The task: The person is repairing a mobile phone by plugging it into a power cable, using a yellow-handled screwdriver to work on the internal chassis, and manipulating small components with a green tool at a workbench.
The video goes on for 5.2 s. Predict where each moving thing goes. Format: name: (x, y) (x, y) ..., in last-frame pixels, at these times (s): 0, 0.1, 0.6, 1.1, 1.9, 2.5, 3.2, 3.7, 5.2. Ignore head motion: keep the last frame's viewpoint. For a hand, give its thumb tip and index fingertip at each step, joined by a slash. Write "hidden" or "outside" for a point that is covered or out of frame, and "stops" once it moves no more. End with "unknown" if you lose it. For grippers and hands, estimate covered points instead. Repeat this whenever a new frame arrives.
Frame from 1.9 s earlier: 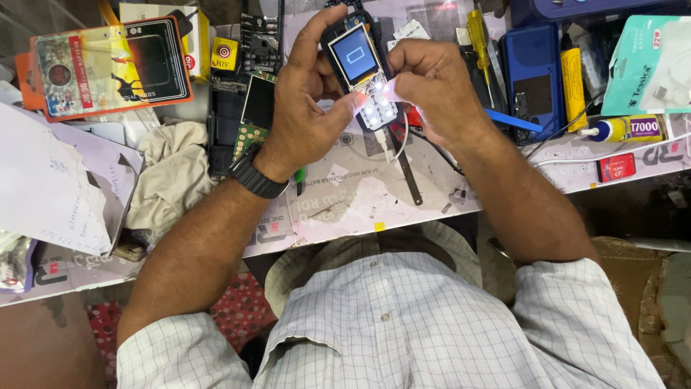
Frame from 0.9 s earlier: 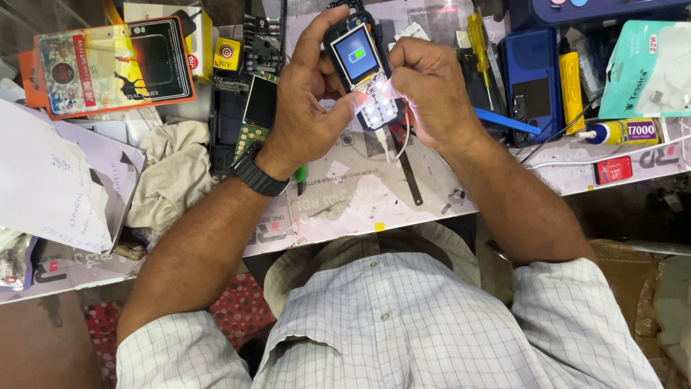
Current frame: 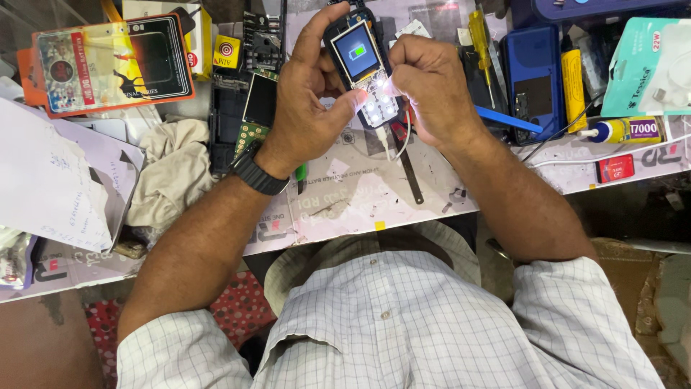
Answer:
left hand: (363, 95)/(335, 14) (363, 95)/(335, 13) (362, 91)/(333, 5) (350, 97)/(330, 13) (341, 102)/(329, 14) (341, 99)/(333, 12) (340, 101)/(334, 9) (323, 77)/(334, 9) (328, 64)/(336, 14)
right hand: (390, 80)/(395, 83) (390, 81)/(392, 83) (401, 72)/(396, 67) (449, 11)/(438, 32) outside/(451, 22) (472, 4)/(450, 25) (451, 16)/(433, 35) (398, 71)/(382, 68) (385, 81)/(382, 70)

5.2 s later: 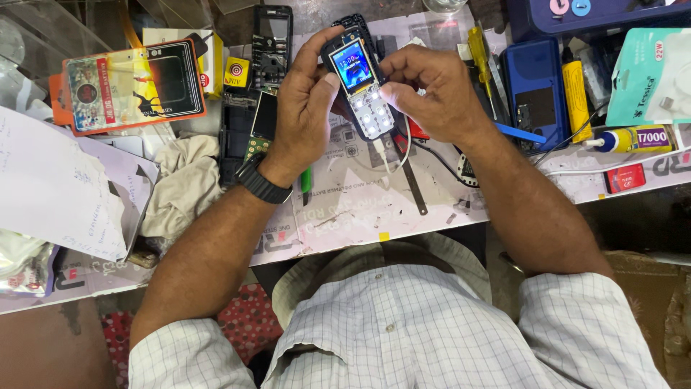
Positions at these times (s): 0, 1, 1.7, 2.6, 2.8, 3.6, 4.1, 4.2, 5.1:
keypad phone with lit screen: (360, 83) (360, 82) (360, 84) (360, 88) (359, 88) (357, 71) (358, 80) (361, 76) (357, 69)
white charging cable: (380, 150) (380, 150) (380, 150) (380, 150) (380, 150) (371, 127) (359, 132) (363, 129) (358, 120)
left hand: (332, 76)/(338, 31) (331, 80)/(338, 30) (340, 106)/(338, 34) (348, 110)/(337, 37) (352, 108)/(338, 35) (353, 87)/(361, 47) (367, 79)/(375, 51) (364, 81)/(378, 53) (359, 95)/(382, 35)
right hand: (386, 91)/(383, 80) (392, 79)/(379, 68) (390, 85)/(377, 72) (388, 102)/(378, 74) (386, 104)/(379, 74) (386, 85)/(379, 42) (377, 90)/(384, 63) (389, 72)/(402, 56) (427, 56)/(438, 48)

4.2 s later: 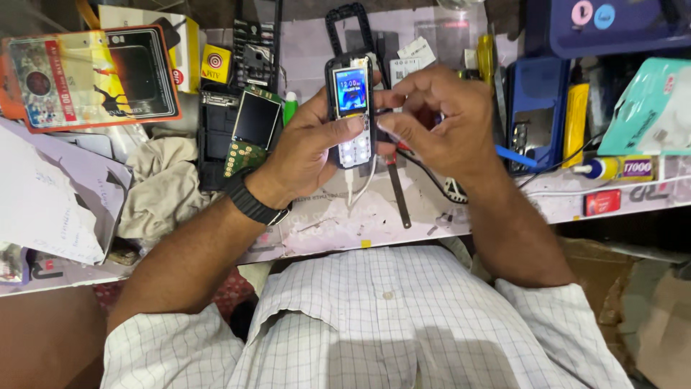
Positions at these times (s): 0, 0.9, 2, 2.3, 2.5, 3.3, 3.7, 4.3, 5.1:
keypad phone with lit screen: (352, 111) (347, 108) (355, 116) (357, 115) (358, 110) (343, 61) stops
white charging cable: (349, 179) (344, 176) (349, 179) (349, 178) (350, 176) (352, 142) (355, 134) (365, 131) (367, 128)
left hand: (354, 122)/(373, 81) (347, 141)/(379, 69) (357, 143)/(382, 79) (362, 140)/(385, 79) (363, 130)/(385, 74) (318, 35)/(375, 41) (280, 5)/(369, 28) outside/(378, 31) outside/(368, 30)
right hand: (383, 115)/(399, 96) (427, 99)/(439, 97) (420, 111)/(433, 106) (422, 113)/(433, 107) (420, 112)/(432, 105) (351, 150)/(374, 136) (347, 139)/(368, 130) (356, 135)/(369, 127) (362, 129)/(374, 130)

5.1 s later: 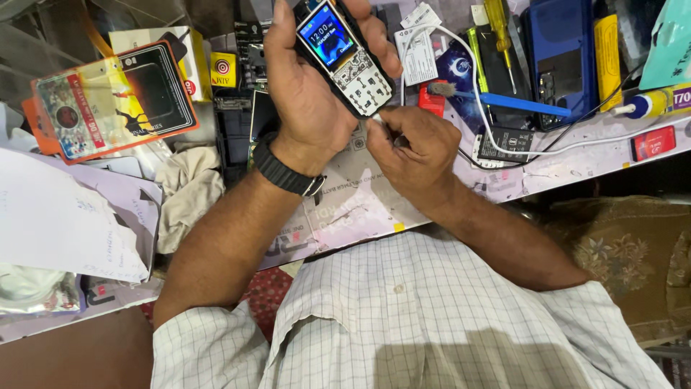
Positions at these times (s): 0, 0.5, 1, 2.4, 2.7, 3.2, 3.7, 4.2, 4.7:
keypad phone with lit screen: (342, 56) (337, 58) (334, 56) (341, 66) (339, 66) (340, 66) (340, 69) (339, 67) (334, 71)
left hand: (276, 8)/(361, 23) (264, 1)/(354, 8) (268, 8)/(349, 19) (276, 9)/(360, 23) (278, 12)/(360, 22) (275, 10)/(360, 20) (275, 11)/(359, 22) (277, 15)/(354, 21) (272, 21)/(347, 29)
right hand: (371, 121)/(383, 121) (367, 128)/(375, 119) (369, 127)/(373, 119) (362, 138)/(385, 127) (364, 133)/(382, 127) (365, 132)/(382, 128) (365, 133)/(380, 127) (368, 124)/(379, 126) (370, 134)/(369, 140)

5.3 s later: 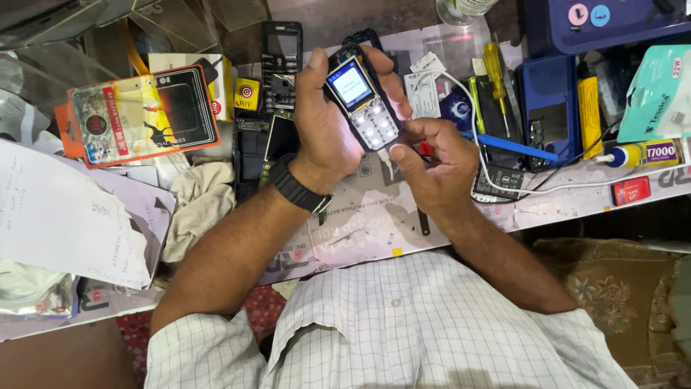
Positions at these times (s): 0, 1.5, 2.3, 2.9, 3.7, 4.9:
white charging cable: (385, 158) (387, 172) (389, 173) (385, 161) (381, 151) (387, 148)
right hand: (395, 148)/(407, 129) (380, 155)/(379, 165) (381, 156)/(379, 165) (396, 147)/(392, 138) (380, 159)/(385, 152) (383, 148)/(393, 148)

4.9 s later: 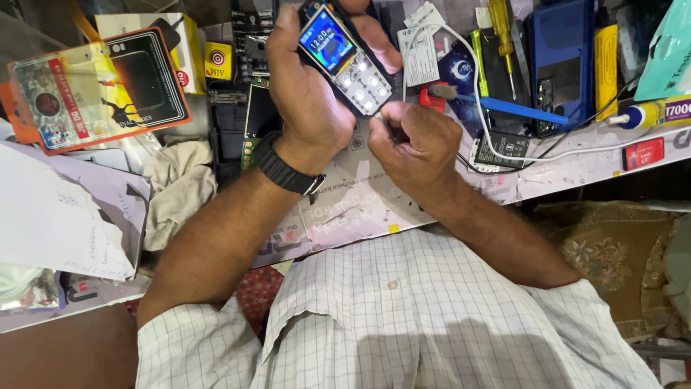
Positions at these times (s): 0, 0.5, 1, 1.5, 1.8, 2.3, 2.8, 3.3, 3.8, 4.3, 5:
white charging cable: (378, 117) (376, 119) (375, 121) (376, 123) (375, 123) (371, 122) (383, 148) stops
left hand: (276, 6)/(354, 15) (274, 7)/(347, 11) (275, 4)/(347, 16) (280, 6)/(351, 13) (280, 0)/(356, 11) (276, 2)/(350, 9) (293, 10)/(360, 22) (293, 14)/(359, 25) (295, 14)/(361, 25) (294, 13)/(360, 25) (293, 6)/(360, 20)
right hand: (374, 117)/(385, 116) (377, 125)/(372, 136) (379, 126)/(373, 135) (372, 134)/(366, 121) (379, 133)/(371, 101) (369, 130)/(364, 134) (373, 125)/(368, 130) (372, 124)/(369, 132) (372, 124)/(369, 130) (372, 122)/(370, 130) (370, 124)/(364, 130)

